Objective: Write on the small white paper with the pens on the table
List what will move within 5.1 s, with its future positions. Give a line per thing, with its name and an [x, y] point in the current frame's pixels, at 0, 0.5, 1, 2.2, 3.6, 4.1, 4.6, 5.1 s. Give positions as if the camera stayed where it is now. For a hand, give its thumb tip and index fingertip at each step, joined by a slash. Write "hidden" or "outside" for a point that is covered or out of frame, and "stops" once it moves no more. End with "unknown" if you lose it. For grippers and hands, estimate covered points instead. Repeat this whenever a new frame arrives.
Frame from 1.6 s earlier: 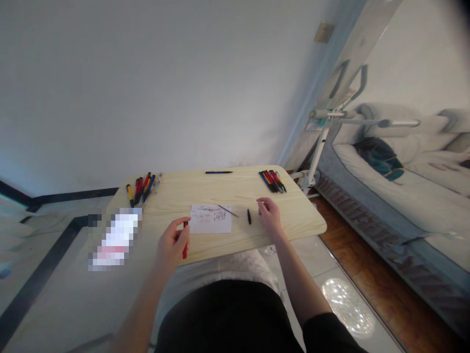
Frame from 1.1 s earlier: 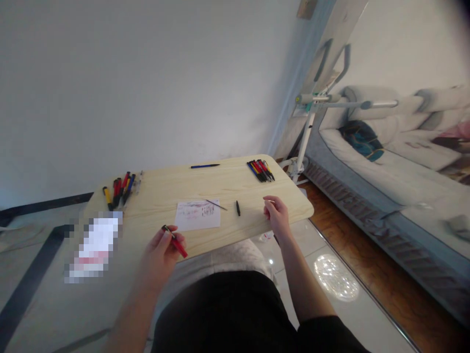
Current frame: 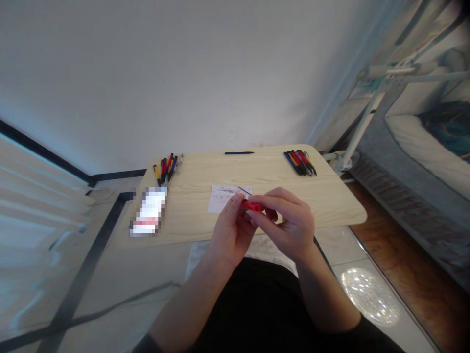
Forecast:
red pen barrel: [251, 206] [257, 208] [257, 208] [208, 207] [197, 207] [194, 208] [179, 206] [174, 202]
left hand: [240, 196]/[249, 195] [244, 192]/[254, 196] [242, 191]/[254, 195] [213, 210]/[214, 202] [197, 202]/[199, 198] [194, 201]/[195, 204] [179, 200]/[182, 198] [172, 198]/[173, 195]
right hand: [255, 212]/[247, 200] [261, 216]/[253, 201] [261, 215]/[254, 201] [254, 197]/[254, 193] [273, 186]/[272, 188] [274, 187]/[273, 188] [271, 196]/[269, 194] [254, 197]/[253, 196]

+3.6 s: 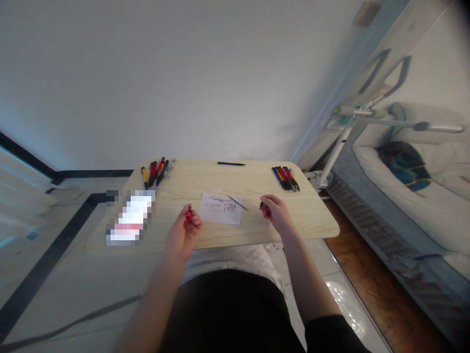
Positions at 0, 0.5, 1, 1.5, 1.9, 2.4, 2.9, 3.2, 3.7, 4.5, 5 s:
red pen barrel: [189, 214] [186, 215] [170, 212] [164, 207] [183, 207] [185, 211] [189, 209] [189, 208] [199, 213] [205, 221] [206, 222]
thin ink refill: [238, 203] [238, 203] [238, 203] [238, 203] [240, 201] [237, 204] [226, 214] [228, 214] [225, 219] [221, 223] hidden
left hand: [189, 209]/[191, 206] [186, 208]/[187, 211] [170, 206]/[174, 204] [162, 204]/[165, 200] [177, 205]/[180, 204] [172, 204]/[178, 207] [181, 204]/[184, 208] [183, 205]/[185, 208] [194, 207]/[196, 211] [207, 214]/[215, 221] [203, 216]/[213, 219]
right hand: [263, 199]/[262, 200] [264, 199]/[263, 200] [260, 207]/[258, 206] [244, 208]/[243, 207] [247, 206]/[245, 207] [248, 211]/[246, 210] [243, 220]/[241, 218] [243, 220]/[241, 218] [239, 223]/[235, 221] [230, 226]/[228, 221] [220, 226]/[221, 215]

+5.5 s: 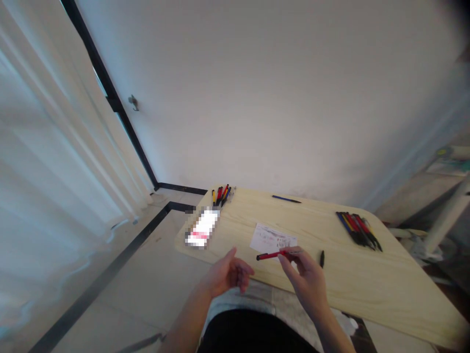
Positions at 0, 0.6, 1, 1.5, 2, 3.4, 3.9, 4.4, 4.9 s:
red pen barrel: [271, 255] [274, 258] [275, 259] [275, 259] [275, 261] [277, 260] [277, 260] [276, 261] [287, 251]
yellow pen with black tip: hidden hidden hidden [193, 222] [192, 219] [208, 221] [208, 222] stops
left hand: [237, 247]/[251, 270] [194, 225]/[193, 226] [194, 225]/[192, 227] [188, 228]/[189, 226] [187, 226]/[188, 227] [199, 219]/[204, 218] [199, 220]/[204, 219] [207, 220]/[211, 217] [277, 258]/[283, 281]
right hand: [282, 258]/[282, 253] [284, 261]/[284, 256] [284, 261]/[284, 257] [284, 262]/[283, 258] [284, 263]/[283, 259] [286, 262]/[284, 258] [286, 262]/[284, 259] [286, 262]/[285, 259] [298, 258]/[299, 253]

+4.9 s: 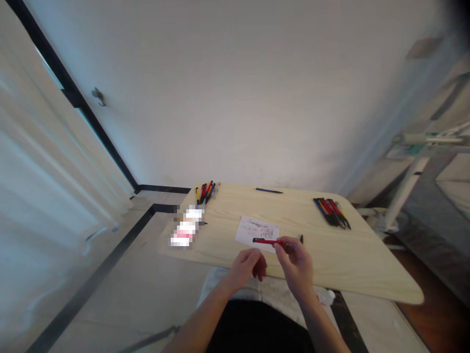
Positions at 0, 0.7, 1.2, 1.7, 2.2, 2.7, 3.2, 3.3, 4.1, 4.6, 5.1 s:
red pen barrel: [267, 241] [242, 223] [245, 230] [249, 232] [249, 233] [251, 233] stops
black pen grip tip: [301, 239] [301, 238] [300, 238] [295, 235] [291, 237] [290, 237] [282, 243] [280, 242] [276, 241] [277, 242] [277, 244]
thin ink refill: hidden [258, 218] [263, 228] [269, 234] [270, 235] [271, 236] hidden hidden hidden hidden hidden
left hand: [258, 249]/[265, 270] [241, 220]/[244, 230] [246, 228]/[246, 234] [249, 231]/[249, 237] [251, 232]/[251, 238] [253, 234]/[252, 240] stops
right hand: [277, 246]/[278, 242] [300, 241]/[300, 238] [304, 242]/[303, 242] [297, 237]/[296, 232] [293, 239]/[292, 235] [293, 239]/[292, 236] [279, 246]/[279, 240] [278, 246]/[276, 240] [278, 243]/[278, 237] [280, 246]/[278, 245] [281, 246]/[277, 248]

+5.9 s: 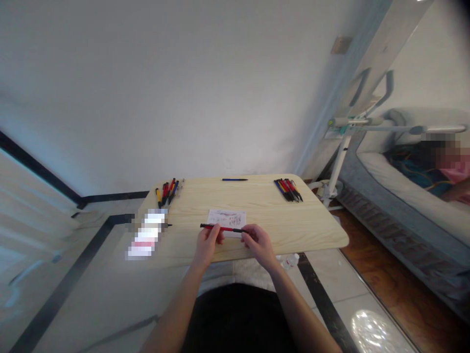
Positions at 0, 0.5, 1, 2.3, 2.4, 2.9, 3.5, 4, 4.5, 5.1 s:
red pen barrel: [217, 227] [216, 228] [217, 229] [216, 227] [217, 227] [217, 228] [217, 228] [216, 227] [216, 229] [195, 230]
black pen grip tip: [240, 230] [240, 230] [240, 231] [239, 232] [240, 233] [239, 234] [238, 234] [238, 235] [236, 235] [216, 238]
left hand: [219, 226]/[222, 233] [220, 226]/[222, 233] [220, 227]/[222, 234] [218, 227]/[221, 230] [219, 227]/[222, 231] [220, 228]/[223, 231] [219, 228]/[223, 230] [218, 227]/[221, 229] [218, 228]/[222, 229] [182, 222]/[193, 234]
right hand: [243, 234]/[242, 230] [243, 235]/[243, 231] [244, 235]/[244, 230] [242, 235]/[239, 234] [242, 236]/[240, 232] [243, 235]/[240, 242] [242, 237]/[240, 245] [240, 238]/[237, 241] [241, 238]/[240, 247] [242, 235]/[237, 235]

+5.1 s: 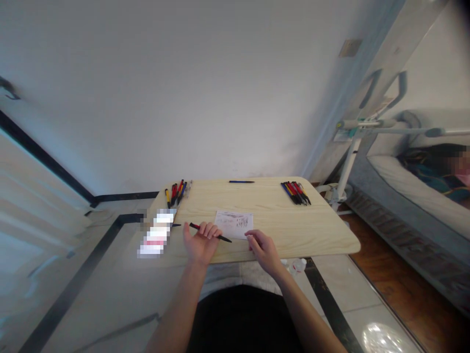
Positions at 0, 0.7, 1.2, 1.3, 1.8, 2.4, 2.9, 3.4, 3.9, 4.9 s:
red pen barrel: [204, 230] [206, 234] [205, 233] [206, 235] [207, 235] [212, 233] [209, 234] [214, 233] [221, 231] [259, 211]
black pen grip tip: [225, 239] [226, 242] [227, 244] [226, 246] [227, 247] [234, 249] [230, 248] [233, 250] [238, 250] [254, 231]
left hand: [192, 222]/[202, 234] [196, 224]/[202, 234] [195, 224]/[202, 235] [196, 225]/[201, 236] [199, 224]/[203, 236] [204, 221]/[210, 235] [199, 223]/[205, 236] [203, 220]/[210, 234] [214, 218]/[217, 231] [237, 248]/[241, 239]
right hand: [250, 237]/[245, 236] [249, 239]/[246, 243] [248, 239]/[246, 244] [249, 239]/[246, 244] [249, 239]/[246, 243] [241, 246]/[237, 253] [250, 236]/[245, 244] [244, 241]/[241, 249] [236, 244]/[238, 256] [255, 227]/[256, 226]

